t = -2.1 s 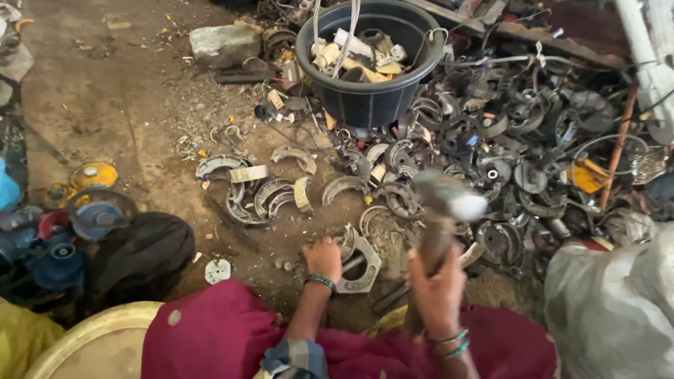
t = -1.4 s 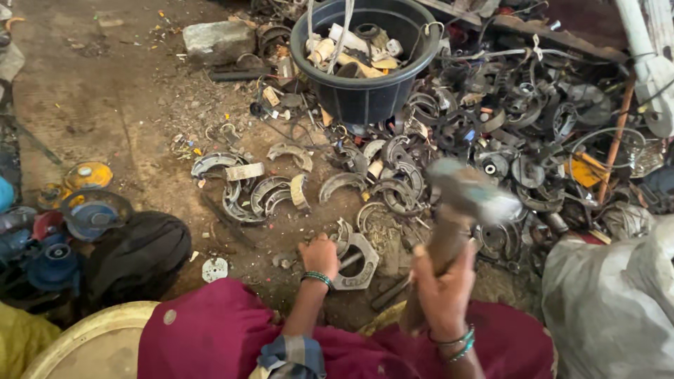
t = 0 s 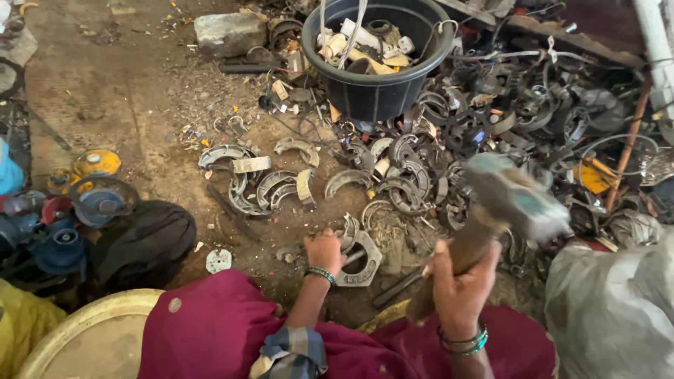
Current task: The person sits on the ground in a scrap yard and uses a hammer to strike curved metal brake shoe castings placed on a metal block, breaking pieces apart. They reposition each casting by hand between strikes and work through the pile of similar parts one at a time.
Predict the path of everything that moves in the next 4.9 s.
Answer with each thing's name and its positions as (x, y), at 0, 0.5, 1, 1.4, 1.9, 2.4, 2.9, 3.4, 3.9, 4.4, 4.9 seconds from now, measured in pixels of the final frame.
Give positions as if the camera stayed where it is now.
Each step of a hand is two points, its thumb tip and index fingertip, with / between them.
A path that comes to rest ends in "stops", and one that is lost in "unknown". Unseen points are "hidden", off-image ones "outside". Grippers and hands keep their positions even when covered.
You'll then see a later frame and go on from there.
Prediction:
hammer with wooden handle: (484, 221) (400, 239) (378, 250) (390, 258) (438, 233) (404, 239) (384, 246) (421, 227) (489, 218) (404, 240) (369, 242)
curved metal brake shoe: (349, 232) (345, 227) (347, 227) (342, 227) (345, 224) (346, 220) (347, 221) (348, 226) (347, 223) (347, 220) (336, 220)
left hand: (344, 259)/(340, 247) (340, 249)/(335, 240) (338, 245)/(335, 237) (330, 238)/(331, 237) stops
right hand: (434, 252)/(456, 246) (389, 271)/(405, 264) (372, 278)/(388, 262) (379, 280)/(389, 273) (406, 260)/(423, 248) (392, 270)/(406, 259) (378, 272)/(390, 259) (393, 252)/(411, 242) (441, 239)/(466, 231) (395, 269)/(406, 261) (374, 264)/(393, 243)

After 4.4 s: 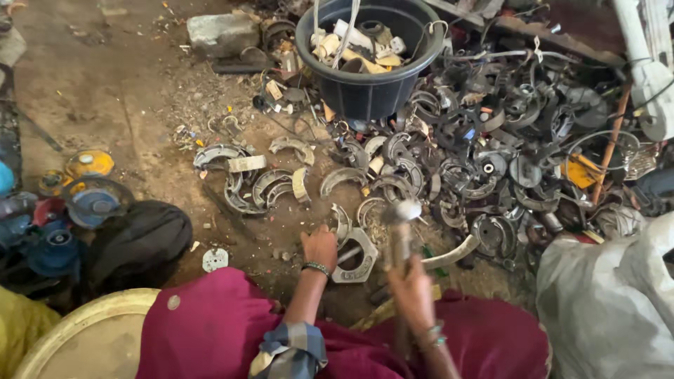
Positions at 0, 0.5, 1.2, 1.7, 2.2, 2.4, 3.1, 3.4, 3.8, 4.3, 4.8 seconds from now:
hammer with wooden handle: (400, 240) (365, 243) (363, 245) (371, 258) (441, 234) (433, 234) (455, 231) (400, 245) (433, 231) (470, 223) (400, 248)
left hand: (332, 239)/(332, 241) (329, 242)/(328, 239) (329, 242)/(330, 241) (326, 239)/(327, 241) (338, 246)/(339, 247) (338, 248)/(339, 250) (341, 249)/(340, 252) (342, 249)/(341, 250) (342, 250)/(341, 253) (347, 252)/(343, 251) (344, 248)/(342, 247)
right hand: (392, 269)/(402, 261) (370, 265)/(389, 243) (367, 272)/(384, 255) (365, 281)/(373, 272) (415, 263)/(424, 255) (402, 262)/(415, 252) (411, 256)/(423, 246) (390, 268)/(400, 266) (408, 261)/(419, 254) (443, 258)/(454, 247) (388, 275)/(396, 268)

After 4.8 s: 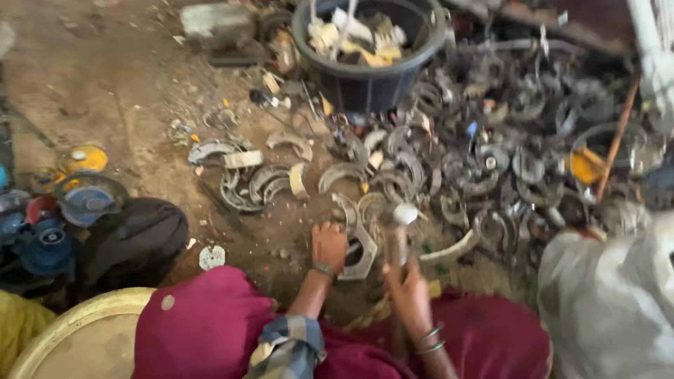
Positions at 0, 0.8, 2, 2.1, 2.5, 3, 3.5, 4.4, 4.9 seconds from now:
hammer with wooden handle: (399, 242) (429, 234) (375, 250) (387, 246) (497, 223) (400, 263) stops
curved metal brake shoe: (348, 210) (347, 211) (338, 213) (342, 209) (347, 214) (346, 212) (348, 228) (337, 239) (358, 238)
left hand: (343, 241)/(341, 241) (344, 245)/(343, 245) (342, 241)/(341, 242) (342, 240)/(342, 240) (344, 244)/(343, 245) (345, 245)/(343, 240) (348, 207)/(337, 219) (329, 261)/(321, 250) (350, 258)/(350, 254)
right hand: (387, 269)/(395, 262) (410, 262)/(418, 258) (377, 272)/(392, 258) (381, 272)/(395, 256) (447, 258)/(459, 247) (391, 278)/(393, 282) (390, 279)/(391, 282) (389, 274)/(390, 277) (387, 275)/(388, 276)

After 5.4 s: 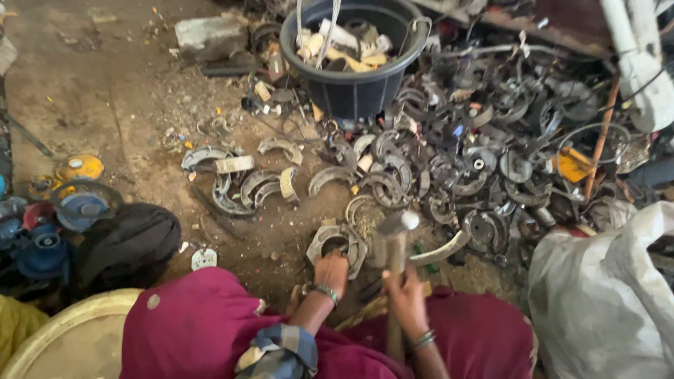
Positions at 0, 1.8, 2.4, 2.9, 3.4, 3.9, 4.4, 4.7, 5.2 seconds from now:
hammer with wooden handle: (396, 251) (381, 266) (444, 245) (508, 240) (403, 268) (396, 263) (536, 240) (392, 267) (517, 234)
right hand: (387, 273)/(392, 266) (400, 292)/(399, 282) (417, 278)/(426, 271) (470, 281)/(479, 274) (397, 296)/(405, 286) (403, 293)/(406, 301) (480, 281)/(496, 271) (389, 292)/(399, 286) (458, 270)/(467, 265)

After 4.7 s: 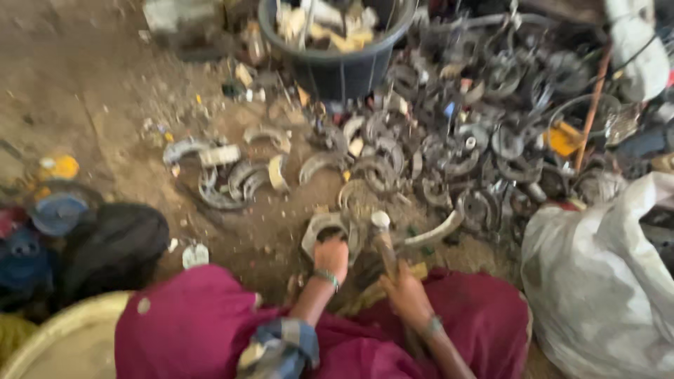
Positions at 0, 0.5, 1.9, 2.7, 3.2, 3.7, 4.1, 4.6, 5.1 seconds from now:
hammer with wooden handle: (385, 248) (507, 207) (433, 229) (452, 253) (423, 250) stops
curved metal brake shoe: (352, 232) (352, 232) (352, 233) (354, 232) (367, 228) (368, 233) (381, 228) (376, 230) (375, 232)
left hand: (342, 248)/(343, 250) (340, 254)/(340, 258) (341, 256)/(340, 257) (355, 249)/(348, 219) (369, 226)/(363, 217) (369, 237)/(362, 231) (330, 201)/(313, 201) (313, 192)/(277, 175) (200, 160)/(190, 160)
right hand: (382, 273)/(393, 266) (452, 249)/(461, 244) (415, 255)/(423, 255) (452, 239)/(445, 242) (399, 240)/(401, 227) (365, 269)/(363, 252) (378, 262)/(377, 247) stops

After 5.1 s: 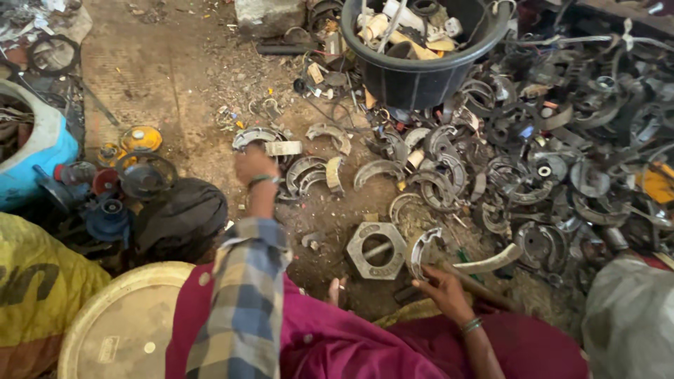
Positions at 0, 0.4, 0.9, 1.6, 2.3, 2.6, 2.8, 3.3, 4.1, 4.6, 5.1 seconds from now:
hammer with wooden handle: (479, 291) (479, 291) (479, 291) (479, 291) (479, 291) (479, 291) (479, 291) hidden hidden (463, 268) (468, 264)
curved metal brake shoe: (419, 251) (415, 256) hidden hidden (311, 146) stops
curved brake shoe with dark lining: hidden hidden hidden hidden (439, 172) (442, 172) (440, 181) (420, 235) (423, 236) (396, 224) (394, 230)
left hand: (262, 151)/(252, 149) (254, 165)/(254, 170) (203, 115)/(212, 114) outside (373, 191)/(366, 178) (377, 192)/(370, 179) (395, 205)/(386, 186) (410, 230)/(411, 226) (413, 246)/(417, 233) (386, 250)/(391, 242) (389, 256)/(383, 234)
right hand: (413, 281)/(413, 263) (410, 289)/(410, 271) (371, 213)/(389, 181) (402, 268)/(403, 253) (437, 176)/(456, 154) (447, 175)/(460, 160) (451, 193)/(458, 172) (444, 241)/(448, 224) (447, 243)/(451, 226) (487, 264)/(477, 264) (488, 250)/(472, 245)

